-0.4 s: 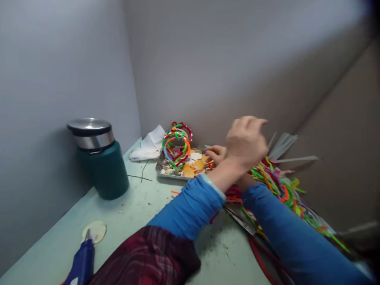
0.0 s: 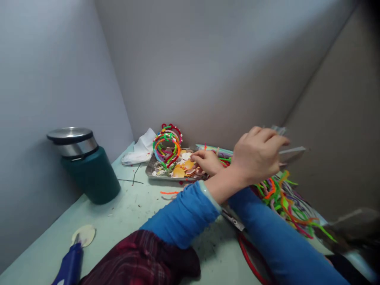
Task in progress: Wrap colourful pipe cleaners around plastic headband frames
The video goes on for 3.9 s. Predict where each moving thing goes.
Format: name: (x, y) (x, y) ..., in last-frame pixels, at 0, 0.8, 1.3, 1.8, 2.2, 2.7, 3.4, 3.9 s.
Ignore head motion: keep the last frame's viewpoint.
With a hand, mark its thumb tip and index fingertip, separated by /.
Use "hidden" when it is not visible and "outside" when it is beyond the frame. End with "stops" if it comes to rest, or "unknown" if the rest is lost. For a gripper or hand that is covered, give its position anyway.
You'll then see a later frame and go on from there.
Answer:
left hand: (276, 147)/(285, 145) (243, 172)/(250, 168) (377, 268)/(353, 255) (250, 248)/(247, 237) (195, 224)/(192, 218) (200, 223)/(199, 219) (208, 231)/(205, 228) (206, 229)/(204, 228)
right hand: (192, 157)/(188, 157) (178, 148)/(177, 148) (198, 166)/(195, 167) unknown

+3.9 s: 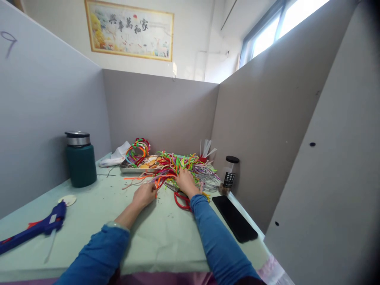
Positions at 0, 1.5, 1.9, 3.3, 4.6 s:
thin grey plastic headband frame: hidden hidden hidden (171, 192) (150, 215)
left hand: (155, 190)/(155, 192) (155, 190)/(156, 193) (154, 191)/(155, 194) (157, 187)/(156, 192) (156, 182)/(155, 186)
right hand: (178, 176)/(181, 170) (203, 174)/(200, 174) (202, 168)/(199, 168) (187, 172)/(189, 176) (198, 164)/(202, 160)

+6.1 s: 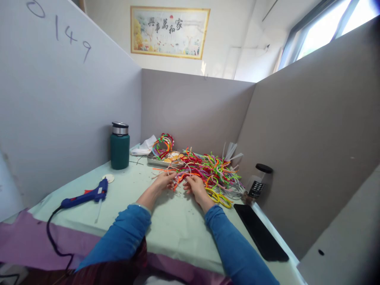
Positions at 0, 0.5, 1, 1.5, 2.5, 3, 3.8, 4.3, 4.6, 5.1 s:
thin grey plastic headband frame: (180, 165) (173, 208) stops
lavender pipe cleaner: hidden hidden hidden (193, 166) (183, 170) (180, 167) (191, 165) stops
left hand: (178, 172)/(177, 176) (176, 179)/(178, 177) (175, 184)/(176, 186) (175, 184)/(177, 185) (180, 174)/(181, 175) (167, 164)/(166, 168) (180, 172)/(179, 175) (189, 180)/(184, 187) (179, 173)/(181, 179) (185, 185)/(181, 189)
right hand: (187, 177)/(187, 180) (182, 180)/(183, 189) (191, 170)/(190, 170) (203, 154)/(200, 157) (190, 166)/(187, 167) (196, 175)/(194, 172) (186, 171)/(184, 175) (194, 169)/(195, 173) (202, 167)/(203, 170) (200, 167)/(201, 169)

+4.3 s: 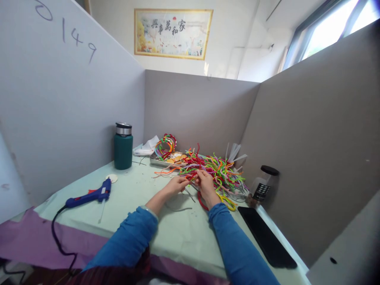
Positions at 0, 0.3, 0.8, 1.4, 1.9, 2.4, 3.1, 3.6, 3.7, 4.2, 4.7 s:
thin grey plastic headband frame: (177, 211) (177, 211) (177, 211) (177, 211) (177, 211) (177, 203) (179, 194) (179, 194) (180, 194) (182, 191) (178, 194)
left hand: (192, 181)/(187, 188) (182, 174)/(184, 179) (188, 186)/(184, 190) (189, 184)/(183, 187) (179, 172)/(177, 177) (175, 175)/(175, 176) (180, 171)/(183, 170) (182, 173)/(184, 171) (182, 173)/(184, 172) (186, 177)/(188, 177) (176, 166)/(179, 165)
right hand: (197, 170)/(198, 174) (205, 168)/(206, 171) (204, 168)/(205, 170) (208, 167)/(208, 170) (212, 167)/(212, 169) (206, 168)/(205, 170) (192, 176)/(190, 178) (192, 172)/(190, 169) (192, 172)/(190, 172) stops

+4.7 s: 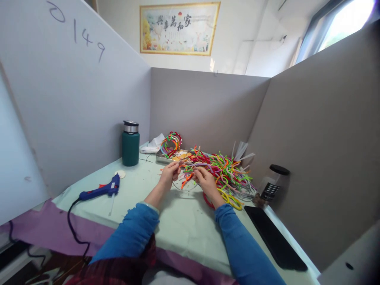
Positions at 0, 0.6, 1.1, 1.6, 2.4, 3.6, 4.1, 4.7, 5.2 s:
thin grey plastic headband frame: (184, 191) (187, 207) (187, 211) (183, 212) (181, 213) (182, 209) (181, 210) (181, 213) (180, 214)
left hand: (181, 164)/(184, 163) (189, 171)/(189, 175) (191, 175)/(188, 180) (187, 175)/(188, 180) (190, 178)/(189, 180) (188, 175)/(186, 181) (186, 176)/(186, 181) (189, 179)/(185, 184) (189, 180)/(185, 184)
right hand: (196, 171)/(192, 171) (201, 167)/(192, 176) (193, 172)/(192, 174) (191, 175)/(186, 174) (193, 178)/(190, 179) (193, 176)/(190, 179) (190, 178)/(186, 177) stops

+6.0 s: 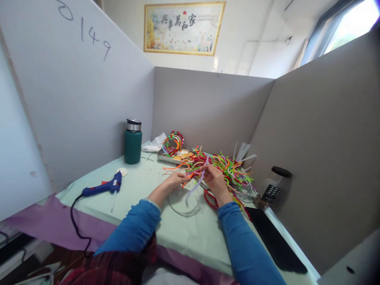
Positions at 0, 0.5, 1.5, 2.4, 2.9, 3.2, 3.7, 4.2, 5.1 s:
lavender pipe cleaner: (200, 180) (209, 189) (212, 189) (193, 216) (204, 173) (202, 173) (209, 176) stops
left hand: (193, 179)/(188, 183) (191, 178)/(189, 180) (189, 172)/(184, 177) (189, 174)/(186, 177) (189, 174)/(187, 178) (190, 174)/(187, 177) (191, 177)/(191, 178) (189, 173)/(188, 176) (190, 171)/(190, 176)
right hand: (208, 165)/(202, 167) (199, 179)/(195, 177) (199, 176)/(197, 180) (186, 187)/(186, 187) (212, 173)/(206, 165) (195, 178)/(194, 177) (192, 174)/(191, 178) (190, 177)/(191, 180) (193, 176)/(194, 179)

